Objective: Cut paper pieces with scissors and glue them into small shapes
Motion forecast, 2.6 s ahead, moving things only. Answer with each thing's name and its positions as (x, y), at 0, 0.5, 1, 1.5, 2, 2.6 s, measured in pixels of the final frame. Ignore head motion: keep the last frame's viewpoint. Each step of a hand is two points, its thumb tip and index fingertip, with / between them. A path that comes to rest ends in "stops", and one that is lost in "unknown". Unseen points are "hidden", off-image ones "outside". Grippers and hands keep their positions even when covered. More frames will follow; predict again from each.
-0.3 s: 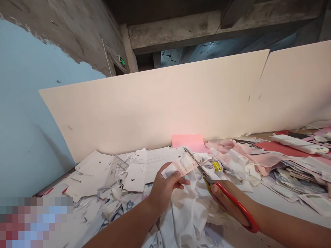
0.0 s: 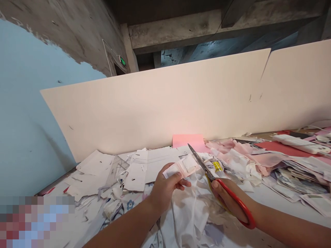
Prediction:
small white and pink paper piece: (183, 167) (177, 164) stops
left hand: (181, 172)/(182, 168) (176, 168)/(178, 164) (176, 166)/(177, 162) stops
right hand: (212, 180)/(220, 198) (212, 188)/(208, 195) (210, 185)/(217, 198) (212, 187)/(218, 198) (210, 187)/(216, 199) (208, 186)/(220, 200)

